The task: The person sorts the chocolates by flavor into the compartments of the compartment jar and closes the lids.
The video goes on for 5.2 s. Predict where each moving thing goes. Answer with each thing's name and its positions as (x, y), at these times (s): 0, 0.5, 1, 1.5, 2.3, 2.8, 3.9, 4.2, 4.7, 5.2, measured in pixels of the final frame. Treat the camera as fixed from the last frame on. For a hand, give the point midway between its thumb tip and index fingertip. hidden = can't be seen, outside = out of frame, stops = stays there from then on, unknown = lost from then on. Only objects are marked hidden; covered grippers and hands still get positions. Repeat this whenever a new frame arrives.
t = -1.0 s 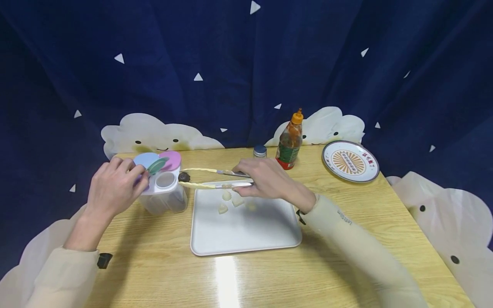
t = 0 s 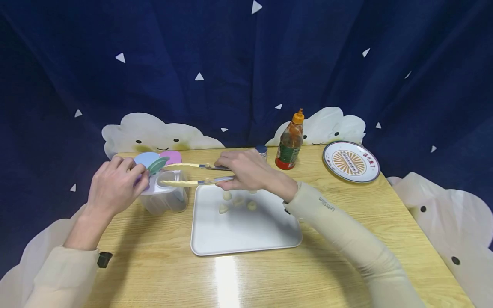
metal tongs with yellow tips: (206, 175) (234, 183) (260, 192) (284, 196) (327, 194) (333, 196) (334, 202) stops
right hand: (220, 177) (246, 185) (270, 194) (294, 201) (339, 201) (344, 201) (338, 202) (305, 193) (235, 178) (181, 163)

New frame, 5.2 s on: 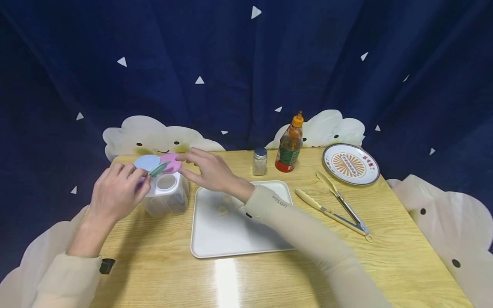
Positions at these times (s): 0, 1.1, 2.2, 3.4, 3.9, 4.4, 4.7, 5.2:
left hand: (146, 176) (157, 186) (165, 190) (171, 187) (143, 185) (150, 184) (145, 184) (135, 184)
right hand: (181, 165) (174, 178) (176, 186) (174, 164) (177, 173) (169, 170) (169, 174) (167, 185)

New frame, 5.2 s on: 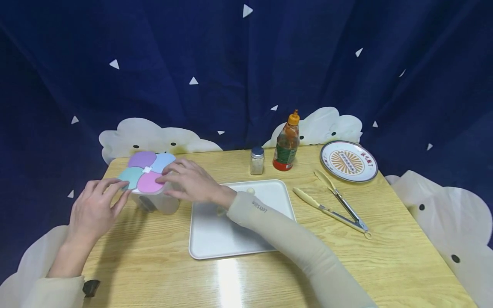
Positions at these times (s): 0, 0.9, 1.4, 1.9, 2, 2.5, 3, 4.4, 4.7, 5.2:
left hand: (130, 187) (146, 190) (148, 190) (142, 181) (140, 179) (135, 172) stops
right hand: (163, 187) (161, 186) (161, 185) (159, 178) (159, 176) (156, 167) (155, 160) (284, 198) (317, 202) (339, 204)

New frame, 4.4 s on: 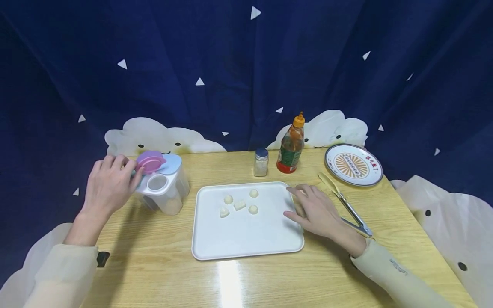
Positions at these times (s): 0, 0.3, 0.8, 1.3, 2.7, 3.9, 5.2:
metal tongs with yellow tips: (337, 204) (337, 204) (335, 205) (334, 205) (313, 203) (284, 215) (223, 185)
round white chocolate: (253, 210) (253, 210) (253, 210) (253, 210) (253, 210) (254, 210) (180, 181)
right hand: (288, 200) (321, 205) (343, 207) (341, 208) (321, 205) (294, 217) (231, 186)

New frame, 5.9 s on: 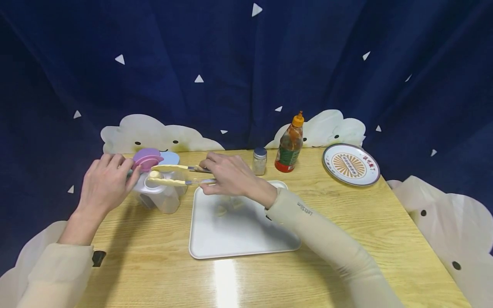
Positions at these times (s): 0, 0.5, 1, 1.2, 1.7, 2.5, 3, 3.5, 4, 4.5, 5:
metal tongs with yellow tips: (195, 175) (204, 177) (251, 181) (266, 184) (280, 194) (281, 199) (281, 200) (268, 191) (234, 180) (203, 173) (194, 173)
round white chocolate: (154, 175) (167, 207) stops
round white chocolate: (251, 193) (251, 193) (251, 193) (251, 193) (251, 193) (251, 193) (250, 193) (232, 185) (193, 174) (161, 172) (154, 174)
right hand: (204, 177) (215, 179) (259, 184) (272, 187) (288, 197) (290, 201) (288, 201) (275, 194) (243, 182) (214, 175) (204, 175)

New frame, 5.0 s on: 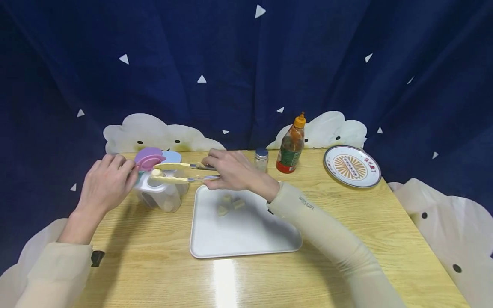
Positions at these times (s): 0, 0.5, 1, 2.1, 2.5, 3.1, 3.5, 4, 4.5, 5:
metal tongs with yellow tips: (196, 173) (200, 173) (240, 179) (270, 203) (270, 206) (268, 203) (257, 191) (228, 180) (202, 174) (197, 174)
square white chocolate: (238, 204) (238, 204) (238, 204) (239, 204) (238, 206) (233, 203) (217, 189) (187, 180) (161, 175) hidden
right hand: (206, 174) (213, 175) (249, 182) (277, 204) (278, 207) (277, 205) (266, 193) (239, 182) (215, 175) (209, 175)

